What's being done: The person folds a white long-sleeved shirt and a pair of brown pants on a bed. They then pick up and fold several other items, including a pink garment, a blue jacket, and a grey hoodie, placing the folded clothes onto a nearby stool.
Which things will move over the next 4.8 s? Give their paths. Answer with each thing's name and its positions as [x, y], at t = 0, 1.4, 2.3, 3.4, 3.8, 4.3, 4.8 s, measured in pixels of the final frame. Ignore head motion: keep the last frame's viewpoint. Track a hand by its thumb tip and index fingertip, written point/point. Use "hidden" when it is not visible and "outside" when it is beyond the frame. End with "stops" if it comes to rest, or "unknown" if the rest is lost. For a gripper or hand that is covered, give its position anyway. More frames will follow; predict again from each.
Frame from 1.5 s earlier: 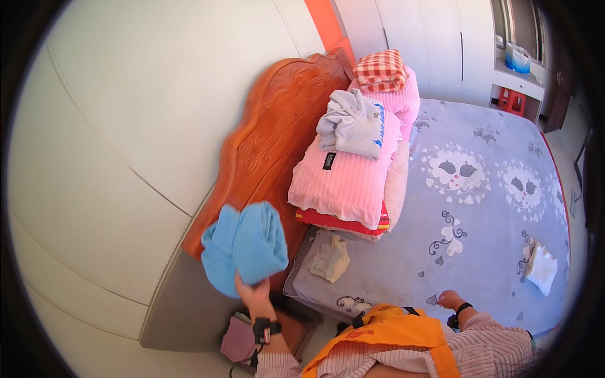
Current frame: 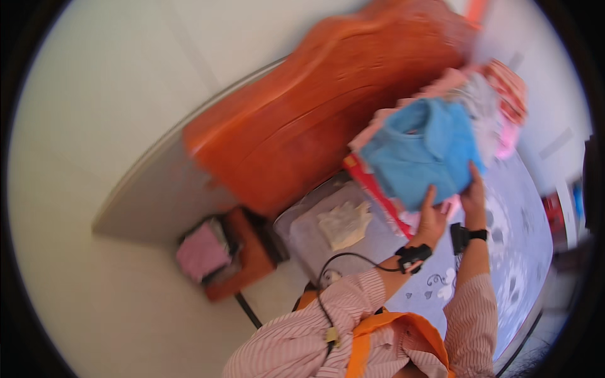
light blue fleece jacket: [423, 151] [191, 248] [187, 250] [189, 249] [194, 250] [186, 247] [183, 244]
left hand: [428, 187]/[435, 185] [182, 268]/[182, 264] [167, 233]/[168, 226] [176, 240]/[184, 243] [166, 254]/[170, 257] [177, 266]/[172, 261] [176, 267]/[173, 263]
right hand: [469, 164]/[460, 160] [222, 258]/[223, 243] [189, 239]/[185, 224] [181, 223]/[177, 218] [192, 218]/[191, 215] [187, 217]/[184, 213] [189, 220]/[185, 216]

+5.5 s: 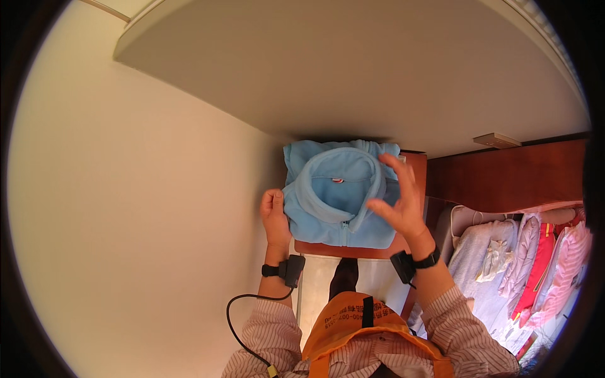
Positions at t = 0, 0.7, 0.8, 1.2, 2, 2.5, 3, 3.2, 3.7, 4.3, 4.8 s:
light blue fleece jacket: [341, 195] [348, 188] [348, 190] [344, 184] [348, 168] stops
left hand: [279, 191]/[285, 194] [313, 216]/[309, 206] [308, 210]/[303, 204] [295, 176]/[291, 177] [363, 190]/[359, 159] [359, 182]/[356, 154] [449, 308]/[457, 293] [480, 297]/[485, 286] [523, 338]/[520, 336] unknown
right hand: [366, 198]/[385, 156] [382, 189]/[389, 180] [384, 187]/[391, 177] [374, 156]/[383, 153] [406, 273]/[410, 263] [417, 329]/[417, 324] [420, 366]/[423, 362] [408, 365]/[407, 362] [378, 359]/[374, 359] [384, 366]/[381, 366] [380, 367]/[376, 366]

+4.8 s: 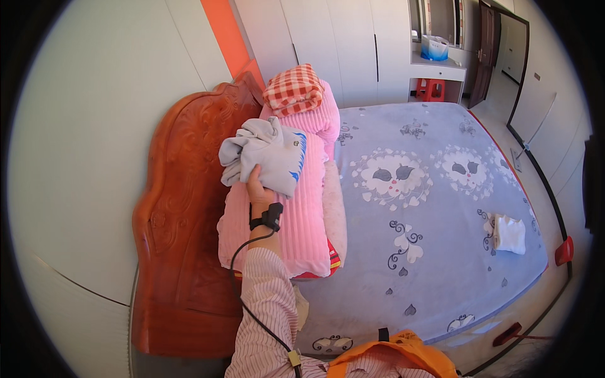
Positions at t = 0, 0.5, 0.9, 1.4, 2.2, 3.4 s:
grey hoodie with blue print: [267, 156] [287, 311] [337, 366] outside outside outside
left hand: [258, 165]/[257, 159] [245, 325]/[255, 304] outside outside outside outside
right hand: [428, 356]/[432, 355] [373, 282]/[358, 288] [380, 312]/[368, 316] outside outside [425, 350]/[422, 347]

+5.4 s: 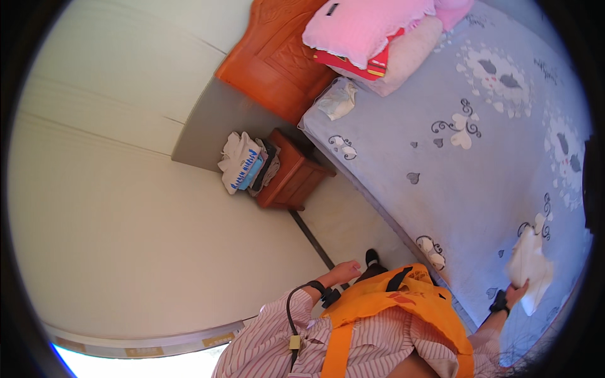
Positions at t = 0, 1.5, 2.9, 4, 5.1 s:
folded white shirt: [530, 266] [228, 153] [241, 163] stops
small cream garment: [337, 100] [337, 100] [337, 100] [336, 108] [236, 160]
left hand: [360, 273]/[359, 268] [220, 167]/[222, 165] [245, 149]/[238, 142] [250, 151]/[242, 144] [229, 166]/[233, 165]
right hand: [526, 278]/[527, 274] [258, 129]/[254, 137] [308, 134]/[315, 131] [336, 104]/[343, 103] [235, 159]/[239, 156]

